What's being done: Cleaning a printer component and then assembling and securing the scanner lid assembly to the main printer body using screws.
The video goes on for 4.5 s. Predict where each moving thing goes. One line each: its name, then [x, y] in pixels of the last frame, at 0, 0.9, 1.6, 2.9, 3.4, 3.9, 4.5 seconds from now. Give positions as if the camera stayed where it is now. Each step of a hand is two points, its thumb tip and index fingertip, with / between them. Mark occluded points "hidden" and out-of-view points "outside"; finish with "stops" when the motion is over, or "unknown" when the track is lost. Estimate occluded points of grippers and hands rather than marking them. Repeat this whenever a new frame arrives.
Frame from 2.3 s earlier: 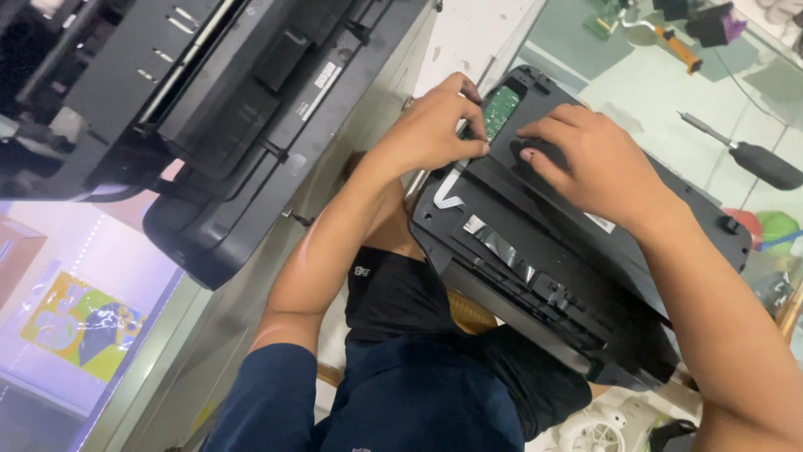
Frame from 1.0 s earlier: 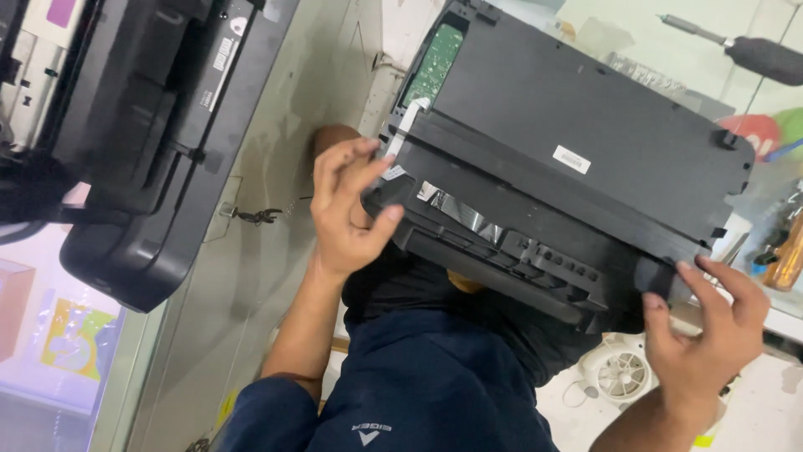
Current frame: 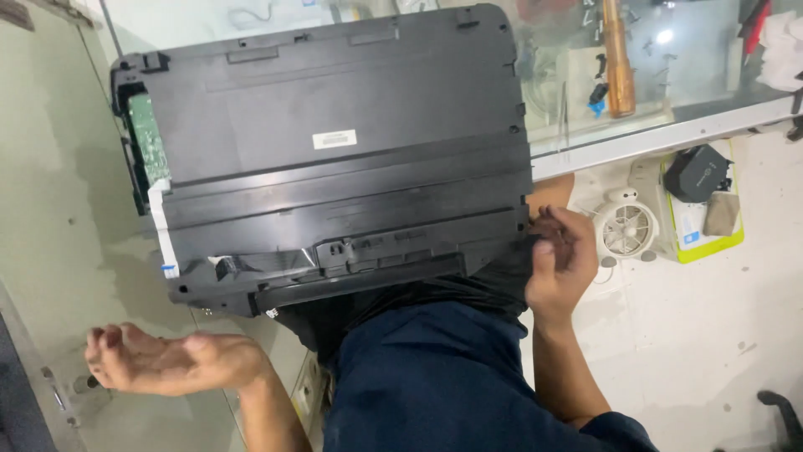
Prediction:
black scanner lid assembly: [326, 157] [332, 215] [312, 230] [363, 167] [377, 153] [331, 148] [274, 150]
left hand: [193, 341]/[108, 337] [189, 301]/[152, 297] [109, 206]/[65, 149] unknown
right hand: [547, 238]/[552, 210] [479, 291]/[477, 234] [516, 236]/[457, 242] [333, 316]/[323, 283] [340, 288]/[333, 265] [359, 265]/[343, 250] [357, 265]/[349, 237]

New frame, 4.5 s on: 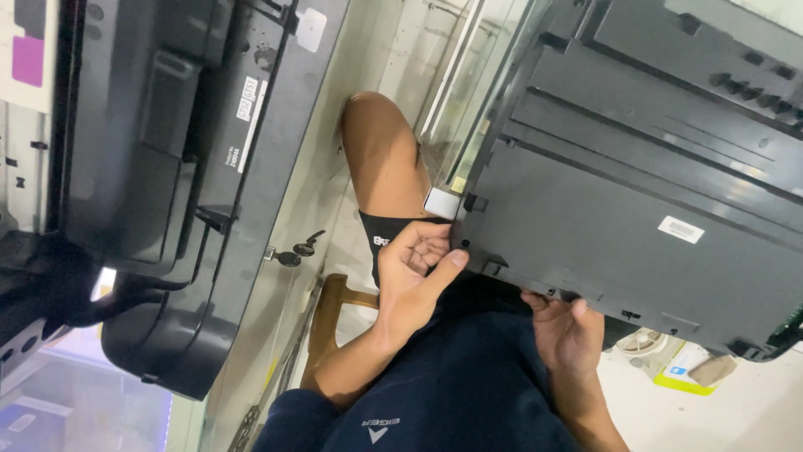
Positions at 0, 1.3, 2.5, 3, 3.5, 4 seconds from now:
black scanner lid assembly: [652, 176] [698, 200] [691, 205] stops
small silver screw: hidden hidden hidden hidden [726, 451] [699, 430]
left hand: [463, 254]/[453, 236] [457, 243]/[444, 258] [414, 263]/[429, 257] [534, 358]/[525, 326] [727, 448]/[718, 438] [714, 427]/[689, 423]
right hand: [577, 301]/[568, 260] [592, 319]/[578, 328] outside outside outside outside

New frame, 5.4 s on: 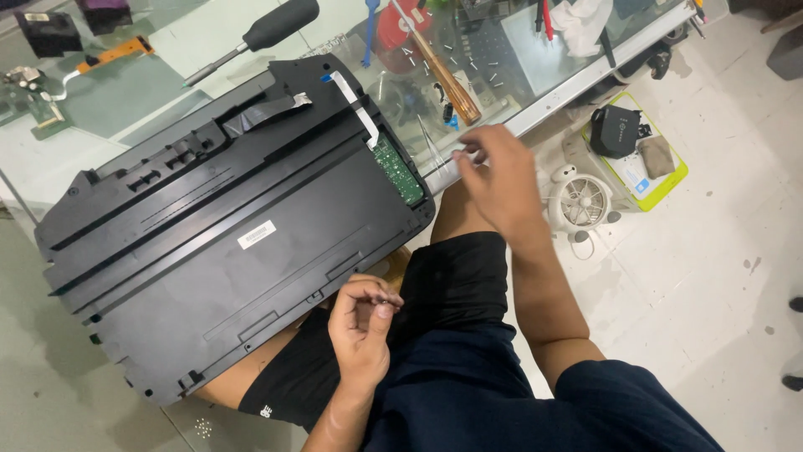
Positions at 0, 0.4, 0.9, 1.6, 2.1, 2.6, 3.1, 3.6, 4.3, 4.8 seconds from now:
black-handled screwdriver: [261, 36] [261, 36] [261, 36] outside [426, 185] [475, 289] [482, 281] [501, 281] [441, 296] [421, 281]
small silver screw: [386, 303] [385, 301] [359, 308] [240, 355] [260, 337] [456, 300] [466, 289] [484, 285] [429, 300] [409, 287]
silver screwdriver bit: [191, 82] [191, 82] [191, 82] [186, 54] [294, 131] [395, 203] [490, 271] hidden hidden hidden
left hand: [385, 301]/[384, 299] [384, 299]/[386, 297] [362, 311]/[357, 305] [236, 361]/[234, 348] [251, 339]/[259, 333] [454, 299]/[458, 301] [467, 290]/[468, 291] [482, 287]/[486, 286] [426, 301]/[436, 303] [404, 288]/[413, 290]
right hand: [455, 152]/[458, 146] [460, 139]/[463, 126] [458, 131]/[459, 122] outside [462, 194]/[452, 166] [497, 283]/[475, 256] [494, 265]/[491, 262] [536, 214]/[538, 216] [493, 15]/[487, 7] [458, 6]/[464, 4]

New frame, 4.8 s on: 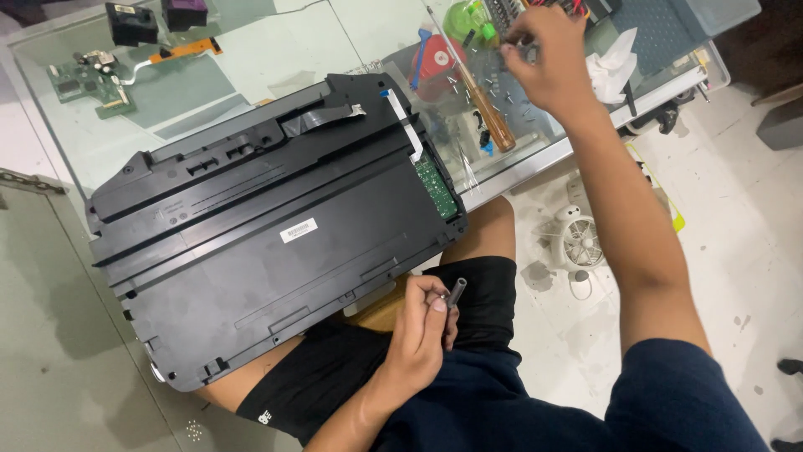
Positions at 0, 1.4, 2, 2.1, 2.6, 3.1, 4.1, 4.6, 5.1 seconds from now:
black-handled screwdriver: [457, 293] [497, 294] [438, 289] [436, 285] [481, 281] [501, 276] [519, 278] [420, 279] [369, 202]
small silver screw: [442, 298] [477, 298] [415, 263] [411, 257] [399, 281] [412, 287] [406, 288] [375, 299] [321, 274]
screwdriver bit with green band: hidden [514, 281] [417, 241] [405, 234] [405, 301] [409, 286] [422, 282] [384, 295] [330, 264]
left hand: [437, 298]/[445, 301] [478, 304]/[477, 292] [412, 265]/[420, 251] [406, 259]/[412, 244] [394, 283]/[403, 275] [411, 291]/[407, 287] [402, 289]/[404, 289] [304, 367]/[279, 359] [194, 394]/[165, 391]
right hand: [507, 48]/[514, 47] [513, 281]/[510, 279] [483, 305]/[447, 282] [459, 317]/[445, 300] [521, 280]/[510, 261] [542, 278]/[536, 257] [568, 278]/[571, 256] [477, 241]/[472, 219] [433, 139]/[417, 120]

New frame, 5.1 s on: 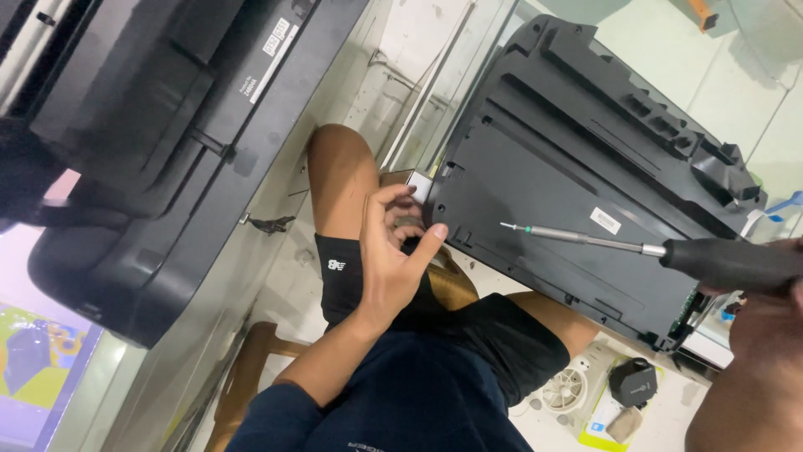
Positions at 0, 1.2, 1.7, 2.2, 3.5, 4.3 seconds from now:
black-handled screwdriver: [684, 255] [590, 225] [559, 227] [546, 222] [538, 223] [507, 255]
small silver screw: [507, 226] [440, 199] [433, 192] [429, 190] hidden hidden
screwdriver bit with green band: [524, 229] [450, 200] [443, 196] [438, 193] hidden hidden
left hand: [442, 225]/[412, 192] [440, 215]/[436, 195] [438, 213]/[435, 194] [437, 214]/[436, 194] [451, 218]/[444, 195] [452, 221]/[446, 190]
right hand: [801, 282]/[779, 248] [627, 255]/[666, 204] [587, 279]/[617, 194] [566, 261]/[590, 205] [539, 269]/[600, 222] [539, 251]/[542, 245]

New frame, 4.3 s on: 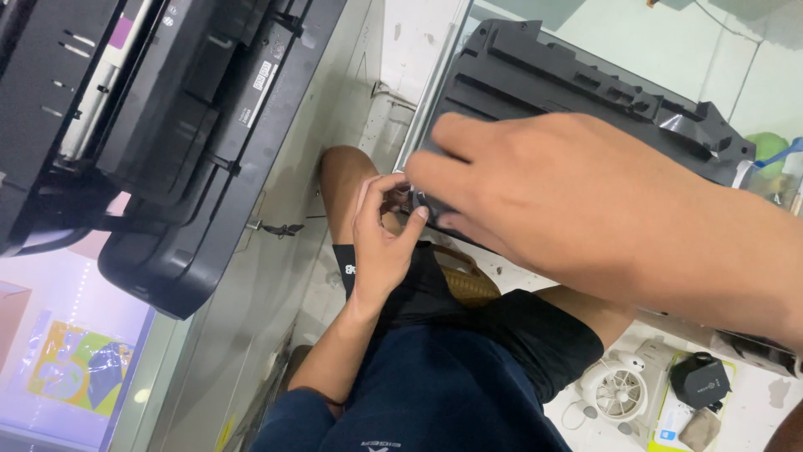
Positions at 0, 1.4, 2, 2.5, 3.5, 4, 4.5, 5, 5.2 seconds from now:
black-handled screwdriver: [435, 208] hidden hidden [435, 183] [443, 197] [447, 186] [697, 393] outside outside
screwdriver bit with green band: hidden hidden hidden hidden hidden hidden hidden [779, 448] outside
left hand: [421, 205]/[410, 178] [446, 196]/[426, 163] [455, 206]/[434, 168] [441, 203]/[432, 164] [427, 217]/[409, 199] [425, 222]/[404, 203] [464, 253]/[443, 228] [783, 203]/outside [759, 168]/[774, 194]
right hand: [461, 201]/[463, 197] [408, 200]/[502, 173] [518, 177]/[481, 198] [425, 201]/[520, 189] [533, 154]/[553, 192] [486, 182]/[500, 196] unknown

